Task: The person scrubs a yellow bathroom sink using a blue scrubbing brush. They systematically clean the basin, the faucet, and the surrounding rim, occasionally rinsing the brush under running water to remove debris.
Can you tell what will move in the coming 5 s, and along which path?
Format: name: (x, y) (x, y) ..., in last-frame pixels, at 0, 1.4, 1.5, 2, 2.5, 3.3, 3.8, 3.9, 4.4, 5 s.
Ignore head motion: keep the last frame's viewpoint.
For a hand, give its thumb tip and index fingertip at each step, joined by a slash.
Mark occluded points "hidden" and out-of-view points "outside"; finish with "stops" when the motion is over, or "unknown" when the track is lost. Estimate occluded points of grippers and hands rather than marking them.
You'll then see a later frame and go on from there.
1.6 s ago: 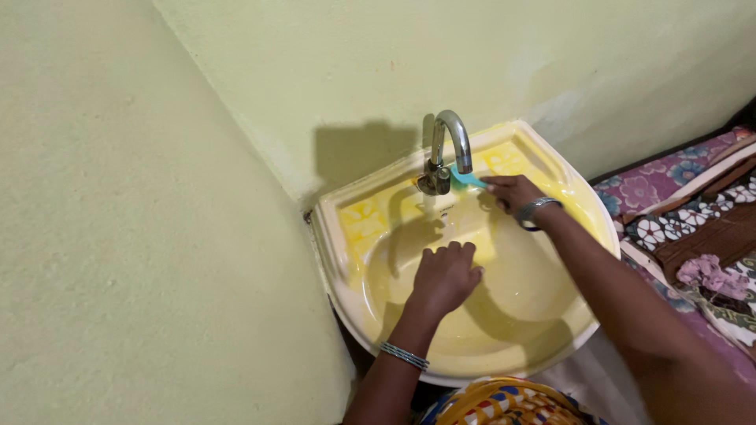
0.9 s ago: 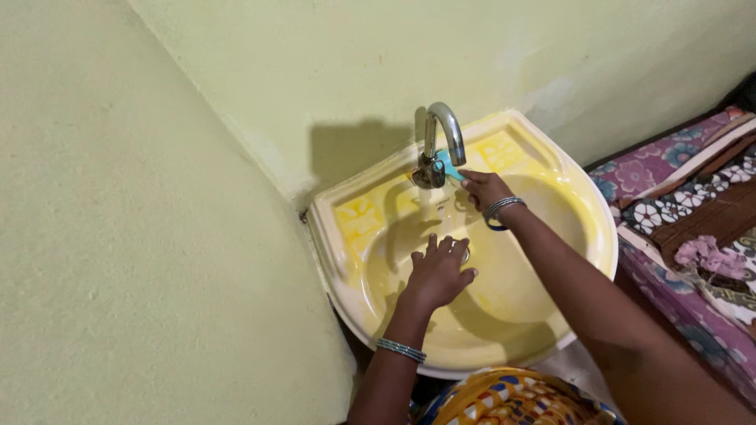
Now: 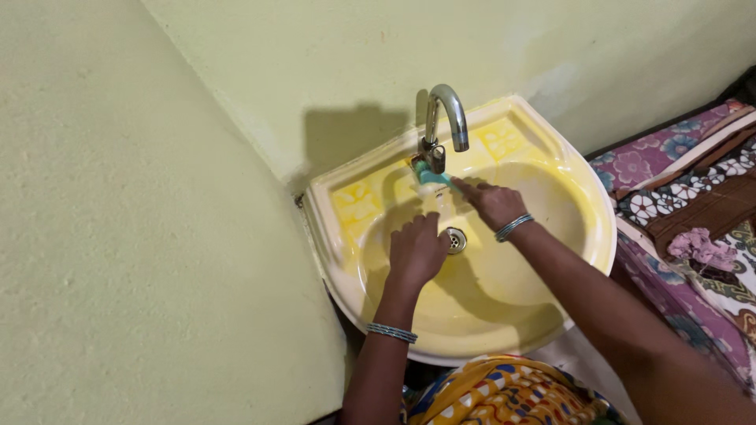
blue scrubbing brush: (438, 178) (516, 136) (517, 130) (469, 143) (533, 118) (591, 184) (454, 195) (457, 192) (522, 135) (539, 160)
left hand: (446, 233)/(435, 220) (387, 191)/(364, 181) (386, 191)/(365, 181) (389, 191)/(366, 181) (392, 191)/(368, 180) stops
right hand: (468, 200)/(452, 178) (527, 150)/(525, 135) (522, 145)/(523, 130) (473, 153)/(472, 140) (540, 128)/(540, 119) (604, 202)/(601, 189) (473, 213)/(470, 194) (472, 209)/(470, 192) (532, 150)/(531, 140) (550, 179)/(552, 165)

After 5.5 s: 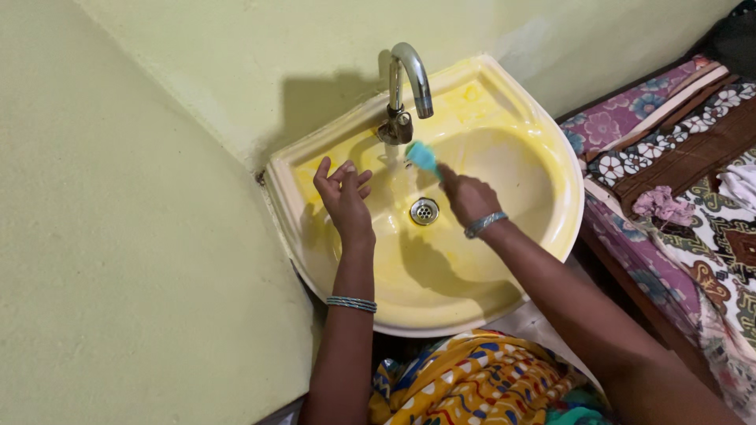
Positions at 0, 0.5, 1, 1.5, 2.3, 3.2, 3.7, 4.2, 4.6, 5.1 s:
blue scrubbing brush: (430, 165) (491, 180) (387, 241) (496, 171) (515, 173) (398, 196) (472, 200) (435, 161) (484, 161) (478, 128)
left hand: (349, 169)/(329, 159) (349, 165)/(329, 156) (348, 168)/(326, 157) (341, 167)/(311, 157) (520, 275)/(519, 252) (458, 310)/(455, 288) (433, 283)/(431, 254) (451, 240)/(436, 216) (509, 252)/(481, 233) (551, 248)/(520, 234)
right hand: (444, 186)/(442, 168) (505, 194)/(499, 183) (402, 252)/(391, 240) (520, 190)/(503, 175) (534, 192)/(521, 178) (424, 192)/(407, 197) (496, 183)/(490, 183) (468, 162)/(455, 153) (506, 165)/(491, 158) (498, 131)/(487, 130)

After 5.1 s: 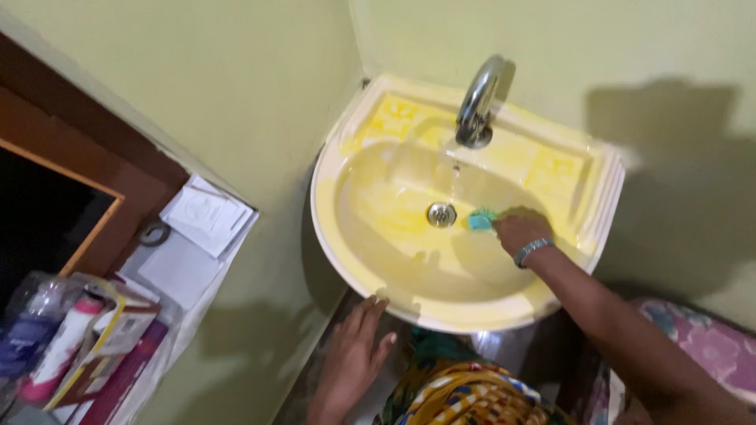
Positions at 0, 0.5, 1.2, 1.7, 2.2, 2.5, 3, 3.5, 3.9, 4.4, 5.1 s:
blue scrubbing brush: (487, 221) (454, 219) (472, 157) (533, 204) (445, 286) (377, 235) (420, 282) (418, 220) (398, 257) (463, 256) (419, 227)
left hand: (387, 338)/(380, 304) (372, 392)/(349, 359) (388, 343)/(356, 313) (375, 359)/(341, 335) (408, 370)/(369, 344) (400, 396)/(359, 376) (406, 407)/(363, 389) (407, 400)/(365, 384) (407, 400)/(365, 385) (401, 396)/(356, 382) (379, 370)/(335, 360)
right hand: (500, 238)/(494, 229) (470, 221)/(463, 219) (491, 183)/(483, 162) (560, 224)/(545, 200) (473, 289)/(458, 281) (395, 243)/(388, 234) (443, 281)/(429, 275) (433, 220)/(434, 219) (419, 263)/(408, 253) (484, 262)/(473, 255) (439, 230)/(424, 221)

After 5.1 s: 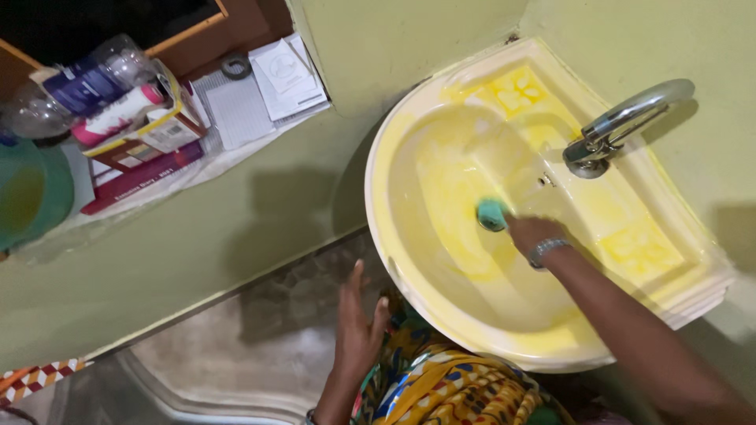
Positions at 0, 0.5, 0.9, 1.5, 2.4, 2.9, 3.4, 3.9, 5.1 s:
blue scrubbing brush: (497, 216) (419, 195) (428, 170) (437, 174) (427, 150) (453, 91) (428, 106) (400, 129) (473, 179)
left hand: (384, 298)/(356, 262) (371, 309)/(342, 274) (368, 307)/(343, 270) (373, 304)/(347, 269) (379, 303)/(352, 267) (376, 302)/(350, 267) (374, 302)/(348, 267) (376, 304)/(350, 269) (387, 303)/(364, 266)
right hand: (514, 232)/(506, 214) (437, 210)/(430, 196) (441, 191)/(435, 181) (454, 187)/(449, 173) (437, 168)/(437, 152) (465, 97)/(458, 89) (443, 116)/(439, 110) (414, 140)/(404, 126) (484, 201)/(482, 186)

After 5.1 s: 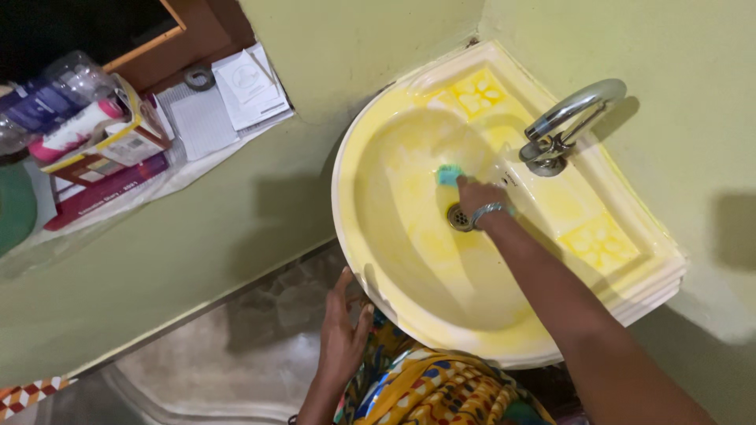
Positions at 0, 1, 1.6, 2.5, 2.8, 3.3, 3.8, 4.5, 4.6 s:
blue scrubbing brush: (454, 178) (409, 231) (421, 189) (375, 181) (434, 157) (395, 216) (434, 261) (460, 193) (472, 222)
left hand: (369, 306)/(345, 270) (364, 313)/(336, 279) (363, 304)/(336, 270) (355, 308)/(325, 275) (350, 310)/(321, 275) (361, 307)/(335, 273) (366, 317)/(345, 279) (355, 325)/(327, 291) (356, 326)/(329, 293)
right hand: (465, 200)/(463, 185) (424, 235)/(417, 229) (425, 197)/(423, 183) (392, 201)/(388, 185) (438, 173)/(444, 159) (408, 226)/(401, 220) (451, 264)/(445, 259) (471, 199)/(472, 197) (488, 225)/(491, 227)

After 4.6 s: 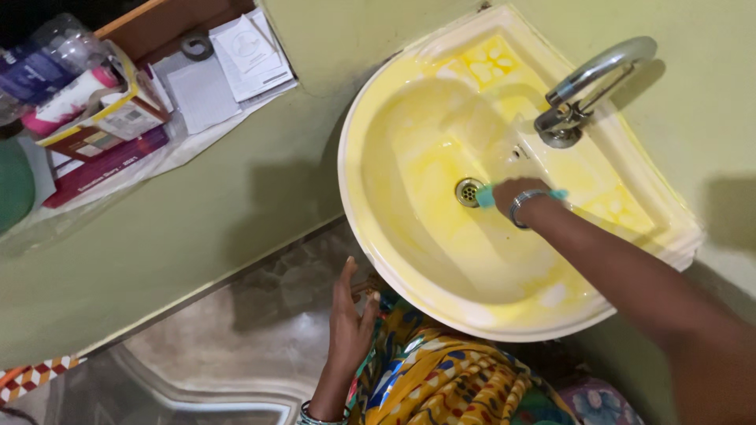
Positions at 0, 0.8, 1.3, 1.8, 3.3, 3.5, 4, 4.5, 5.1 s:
blue scrubbing brush: (489, 196) (477, 221) (533, 260) (446, 251) (454, 258) (486, 236) (594, 210) (611, 265) (589, 273)
left hand: (375, 293)/(348, 260) (382, 297)/(356, 261) (387, 298)/(362, 262) (389, 296)/(365, 258) (386, 289)/(356, 255) (385, 288)/(356, 254) (386, 294)/(356, 259) (418, 328)/(396, 282) (337, 403)/(304, 362)
right hand: (506, 199)/(508, 201) (490, 227)/(488, 228) (546, 257)/(547, 257) (463, 259)/(464, 261) (476, 265)/(475, 266) (501, 245)/(499, 243) (614, 225)/(597, 202) (629, 284)/(622, 258) (602, 298)/(602, 269)

